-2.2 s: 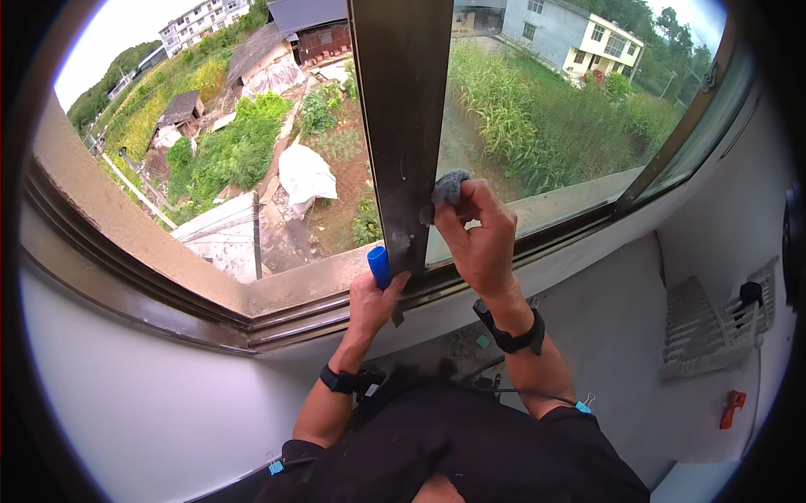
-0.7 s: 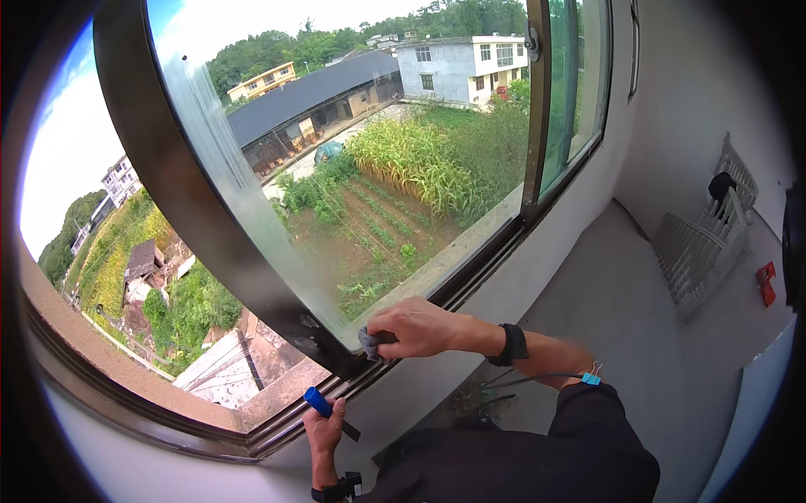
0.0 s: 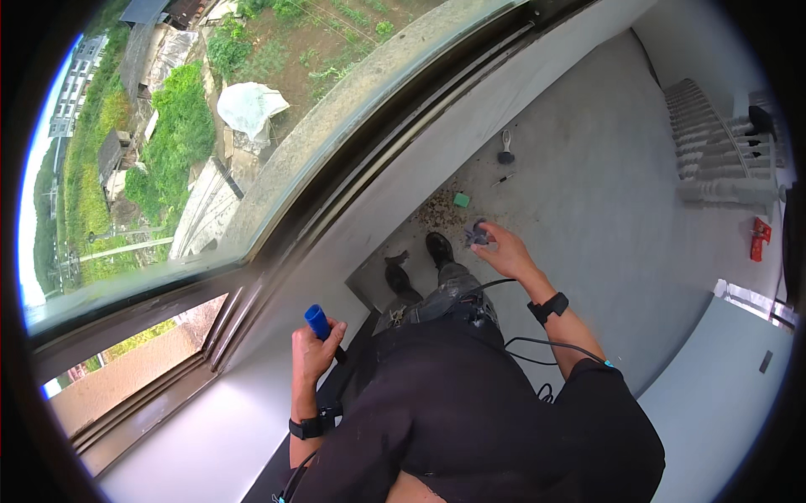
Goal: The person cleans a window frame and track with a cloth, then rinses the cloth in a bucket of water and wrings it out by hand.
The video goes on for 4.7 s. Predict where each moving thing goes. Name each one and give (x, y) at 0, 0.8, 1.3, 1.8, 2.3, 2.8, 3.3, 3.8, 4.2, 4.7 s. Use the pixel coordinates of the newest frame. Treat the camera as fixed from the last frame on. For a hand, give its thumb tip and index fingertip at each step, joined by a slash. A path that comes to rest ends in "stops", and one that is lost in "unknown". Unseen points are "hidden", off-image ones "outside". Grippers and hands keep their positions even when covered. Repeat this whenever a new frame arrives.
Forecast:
blue-handled scraper: (324, 332) (347, 383) (359, 404) (355, 389) (341, 381) (339, 397) (346, 401) (359, 376) (392, 359) (414, 348)
brown-framed sliding window sash: (214, 126) (214, 126) (214, 126) hidden (77, 84) (81, 124) (72, 113) hidden hidden hidden
left hand: (340, 326)/(333, 332) (358, 373)/(356, 375) (368, 397)/(368, 400) (363, 386)/(362, 387) (350, 377)/(347, 377) (345, 392)/(346, 390) (351, 396)/(351, 393) (369, 374)/(365, 371) (407, 354)/(394, 356) (441, 331)/(430, 339)
right hand: (474, 245)/(482, 227) (436, 318)/(434, 296) (358, 335)/(352, 305) (188, 296)/(175, 266) (182, 376)/(154, 345) (179, 399)/(150, 371) (177, 406)/(152, 378) (228, 432)/(205, 403) (239, 393)/(225, 359) unknown

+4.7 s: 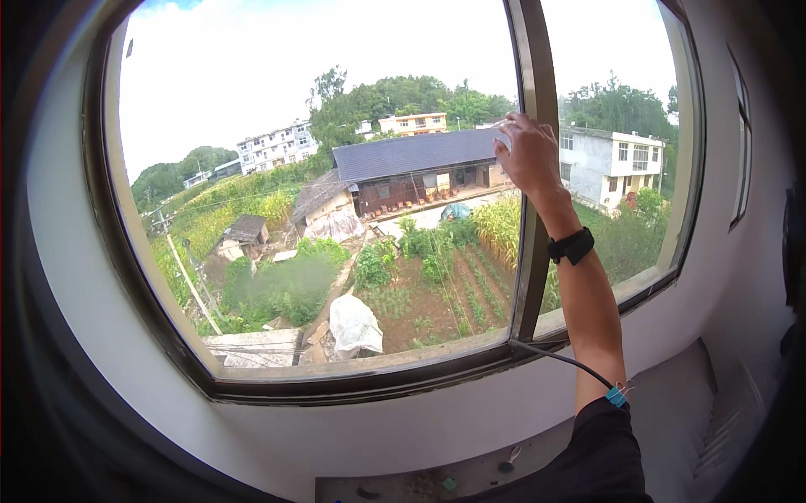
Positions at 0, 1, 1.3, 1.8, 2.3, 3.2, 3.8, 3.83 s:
right hand: (495, 139)/(504, 123) (493, 253)/(506, 220) (428, 407)/(423, 385) outside outside (396, 498)/(400, 499) (323, 496)/(328, 497) (317, 497)/(323, 498)

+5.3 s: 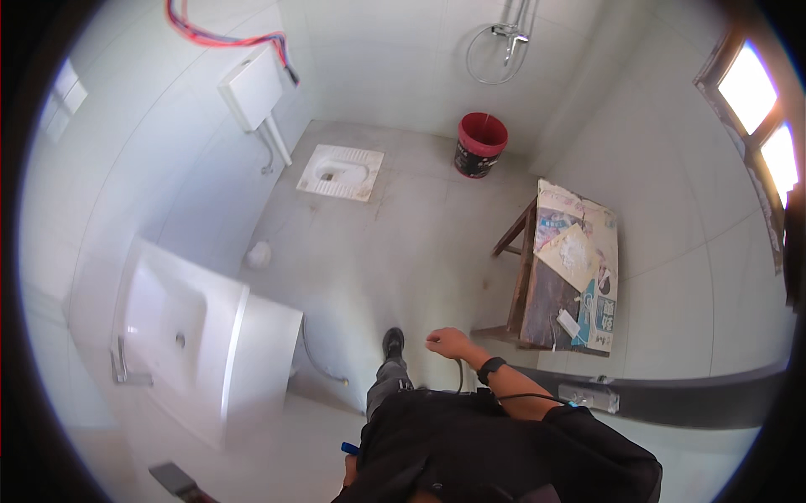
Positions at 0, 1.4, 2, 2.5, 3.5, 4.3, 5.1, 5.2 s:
blue-handled scraper: (351, 449) (388, 178) (460, 94) (506, 55) (420, 119) (398, 94) (447, 103) (449, 107)
red plastic bucket: (480, 143) (480, 143) (480, 143) (480, 143) (477, 142) (491, 130) (469, 193) (466, 197)
light gray cloth: hidden hidden (468, 159) (468, 159) (468, 159) (484, 146) (455, 212) (452, 215)
chrome faucet lever: (511, 38) (511, 38) (511, 38) (512, 41) (487, 41) stops
left hand: (368, 451)/(362, 457) (397, 184)/(389, 190) (467, 95)/(460, 101) (512, 57)/(510, 60) (423, 122)/(419, 125) (401, 99)/(396, 101) (444, 106)/(442, 106) (445, 110)/(443, 109)
right hand: (425, 347)/(426, 343) (511, 200)/(511, 205) (527, 163)/(527, 169) (528, 167)/(528, 173) (492, 168)/(479, 173) (492, 127)/(483, 131) (468, 180)/(460, 180) (465, 185)/(457, 183)

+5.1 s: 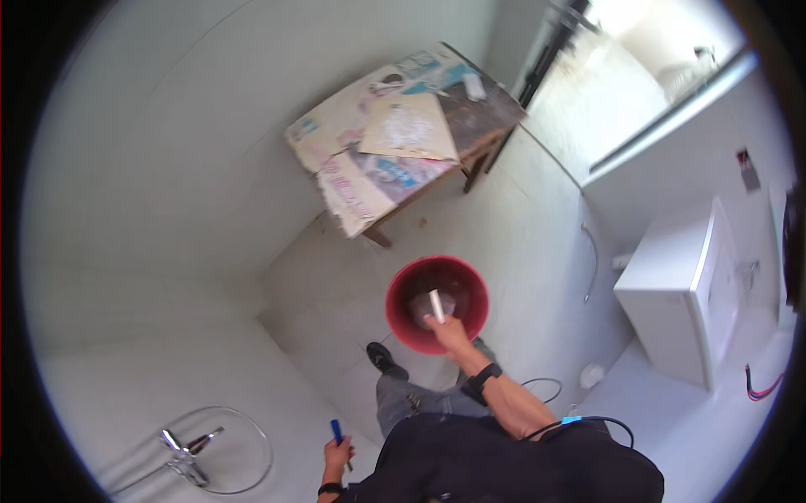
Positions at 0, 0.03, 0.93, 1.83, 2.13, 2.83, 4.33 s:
blue-handled scraper: (340, 441) (344, 435) (440, 262) (529, 161) (549, 136) hidden (594, 24)
red plastic bucket: (437, 304) (448, 301) (613, 197) (625, 89) (622, 78) (631, 60) (624, 44)
light gray cloth: (431, 307) (439, 306) (584, 220) (605, 110) (607, 95) (620, 75) (615, 50)
left hand: (348, 440)/(348, 442) (352, 435)/(353, 437) (446, 270)/(441, 278) (532, 171)/(528, 181) (554, 143)/(551, 153) (576, 89)/(573, 96) (596, 29)/(595, 32)
right hand: (423, 321)/(428, 331) (435, 317)/(439, 327) (633, 200)/(632, 211) (635, 88)/(638, 96) (629, 72)/(633, 79) (643, 60)/(644, 64) (631, 44)/(633, 47)

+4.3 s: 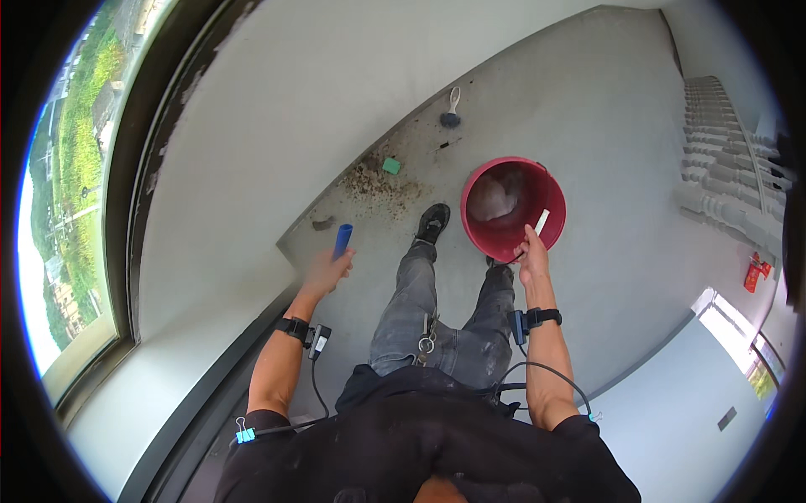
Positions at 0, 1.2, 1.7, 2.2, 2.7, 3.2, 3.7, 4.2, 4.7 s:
blue-handled scraper: (341, 246) (408, 177) (408, 177) (408, 177) (408, 177) (408, 177) (408, 177) (408, 177) hidden
light gray cloth: (494, 197) (492, 182) (504, 195) (498, 208) (514, 206) (500, 203) (516, 217) (512, 205) (520, 195)
left hand: (352, 256)/(352, 257) (370, 203)/(361, 197) (503, 199)/(497, 189) (497, 223)/(496, 222) (524, 222)/(517, 216) (492, 185)/(481, 182) (506, 210)/(506, 205) (518, 218)/(510, 211) (481, 204)/(474, 197)
right hand: (526, 225)/(525, 236) (561, 222)/(559, 222) (529, 217)/(523, 212) (534, 221)/(522, 224) (508, 217)/(506, 215) (525, 218)/(518, 221) (532, 221)/(522, 225) (520, 216)/(510, 213) (529, 214)/(526, 213)

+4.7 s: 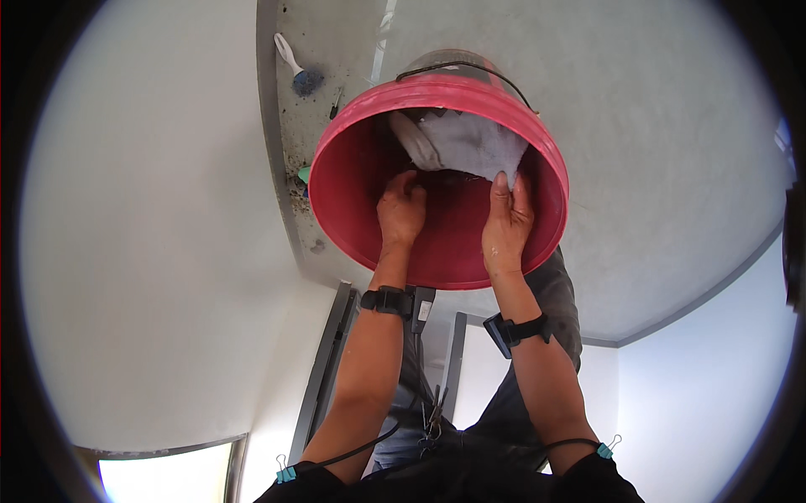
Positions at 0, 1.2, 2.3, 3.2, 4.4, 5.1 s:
light gray cloth: (466, 145) (465, 157) (469, 218) (463, 171) (466, 164) (468, 275)
left hand: (424, 178)/(411, 168) (455, 146)/(443, 136) (462, 319)/(454, 304) (415, 199)/(396, 190) (447, 135)/(437, 117) (468, 367)/(471, 337)
right hand: (506, 177)/(507, 162) (513, 192)/(511, 172) (497, 180)/(475, 175) (486, 193)/(490, 189) (459, 203)/(471, 181) (524, 179)/(461, 186)

